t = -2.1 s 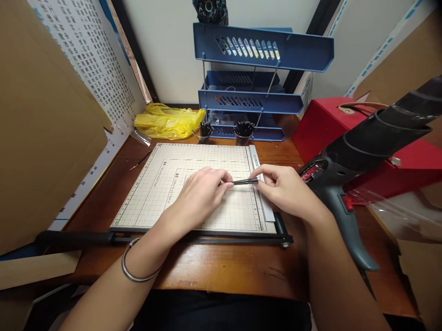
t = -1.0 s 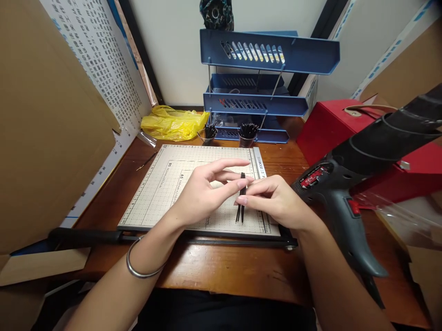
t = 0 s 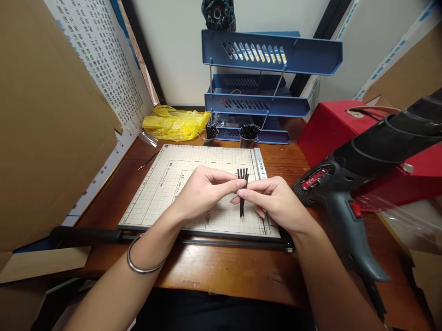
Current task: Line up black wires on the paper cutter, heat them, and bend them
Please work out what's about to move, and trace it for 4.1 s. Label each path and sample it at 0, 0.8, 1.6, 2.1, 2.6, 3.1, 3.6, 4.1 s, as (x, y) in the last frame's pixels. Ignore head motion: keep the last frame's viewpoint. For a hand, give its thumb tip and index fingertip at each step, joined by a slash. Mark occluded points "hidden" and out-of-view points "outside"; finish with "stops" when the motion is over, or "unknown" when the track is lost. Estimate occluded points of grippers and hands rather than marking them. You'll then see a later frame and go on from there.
bundle of black wires: (242, 191) (245, 188) (248, 187) (247, 182) (239, 190) (240, 189) (240, 189) (243, 191)
left hand: (246, 183)/(241, 199) (252, 188)/(247, 190) (250, 192)/(247, 198) (244, 185)/(241, 190) (235, 182)/(238, 188) (232, 183)/(228, 190) (239, 191)/(231, 191) (233, 192)/(240, 192)
right hand: (235, 195)/(229, 200) (240, 189)/(240, 201) (241, 190)/(251, 202) (244, 180)/(246, 194) (243, 182)/(267, 149) (259, 173)/(261, 178) (255, 198)/(254, 203) (243, 194)/(250, 194)

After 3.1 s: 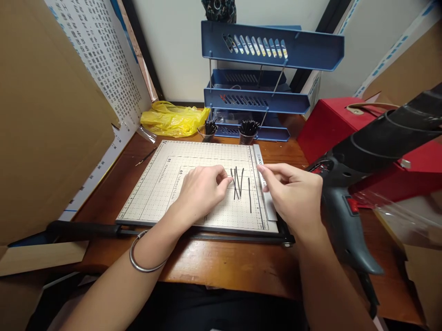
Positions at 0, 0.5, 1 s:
left hand: (231, 179)/(226, 186) (238, 187)/(229, 187) (232, 188)/(239, 188)
right hand: (258, 168)/(260, 174) (253, 194)/(252, 199) (241, 190)/(249, 190)

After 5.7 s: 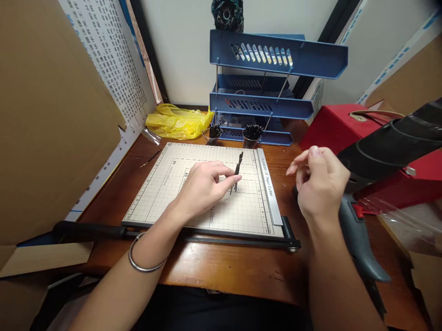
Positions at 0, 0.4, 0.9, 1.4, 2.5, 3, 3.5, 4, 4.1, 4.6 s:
bundle of black wires: (237, 172) (239, 176) (239, 181) (239, 182) (241, 182) (241, 181) (241, 181) (244, 184) (246, 182) (256, 176)
left hand: (240, 177)/(234, 187) (243, 181)/(237, 190) (240, 184)/(238, 191) (239, 187)/(234, 195) (241, 188)/(237, 196) (240, 189)/(236, 194) (244, 189)/(240, 200) (251, 193)/(242, 208) (250, 191)/(243, 206) (259, 185)/(267, 195)
right hand: (309, 148)/(295, 167) (278, 160)/(271, 157) (243, 190)/(237, 188) (245, 191)/(236, 184) (245, 185)/(239, 187) (246, 185)/(239, 186) (244, 185)/(241, 185) (236, 184)/(244, 202) (238, 180)/(239, 199) (245, 173)/(233, 171)

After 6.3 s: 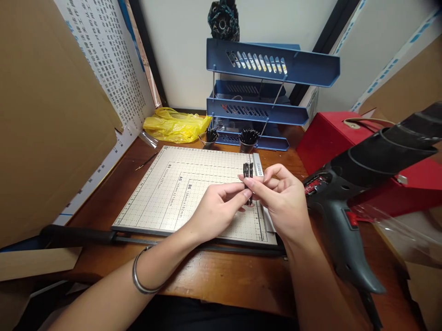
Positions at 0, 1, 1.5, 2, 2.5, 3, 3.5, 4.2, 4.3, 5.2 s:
bundle of black wires: (249, 186) (246, 187) (246, 186) (250, 192) (250, 193) (252, 195) (250, 192) (251, 190) (250, 190) (260, 184)
left hand: (256, 193)/(265, 188) (263, 191)/(262, 195) (258, 189)/(256, 195) (261, 194)/(260, 200) (265, 195)/(260, 201) (264, 197)/(268, 202) (259, 193)/(262, 199) (263, 197)/(265, 197) (262, 197)/(266, 195) (240, 171)/(233, 188)
right hand: (245, 180)/(266, 181) (244, 180)/(263, 183) (253, 173)/(268, 168) (258, 170)/(263, 159) (256, 172)/(264, 160) (258, 177)/(259, 166) (257, 172)/(255, 170) (246, 181)/(234, 179) (247, 180)/(235, 178) (251, 176)/(236, 183)

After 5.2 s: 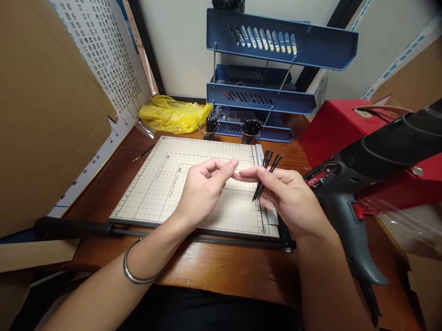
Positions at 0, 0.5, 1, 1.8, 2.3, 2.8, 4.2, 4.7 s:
bundle of black wires: (264, 176) (252, 194) (250, 195) (249, 192) (248, 193) (247, 194) (245, 195) (245, 198)
left hand: (243, 161)/(235, 180) (256, 179)/(246, 182) (251, 175)/(244, 185) (249, 173)/(242, 180) (247, 172)/(243, 183) (251, 178)/(245, 185) (252, 177)/(249, 184) (254, 180)/(251, 190)
right hand: (255, 166)/(238, 174) (240, 190)/(230, 215) (237, 191)/(227, 215) (236, 188)/(229, 210) (234, 189)/(227, 212) (234, 189)/(229, 215) (229, 193)/(226, 216) (230, 197)/(224, 220)

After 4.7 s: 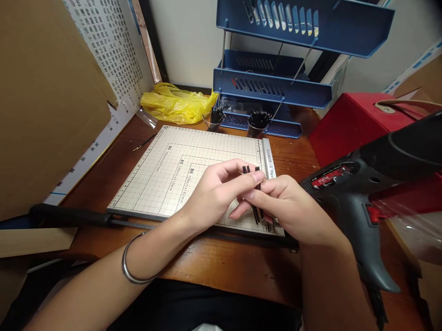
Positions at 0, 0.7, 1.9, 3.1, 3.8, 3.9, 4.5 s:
bundle of black wires: (254, 194) (259, 189) (267, 162) (300, 189) (295, 183) (292, 187) (278, 208)
left hand: (266, 174)/(261, 186) (263, 166)/(255, 173) (263, 172)/(269, 179) (280, 185)/(282, 193) (243, 184)/(248, 196) (244, 190)/(244, 205) (239, 199)/(245, 198)
right hand: (238, 193)/(229, 216) (244, 181)/(234, 207) (270, 146)/(250, 151) (277, 148)/(229, 159) (288, 145)/(248, 145) (287, 148)/(244, 145) (244, 178)/(207, 171)

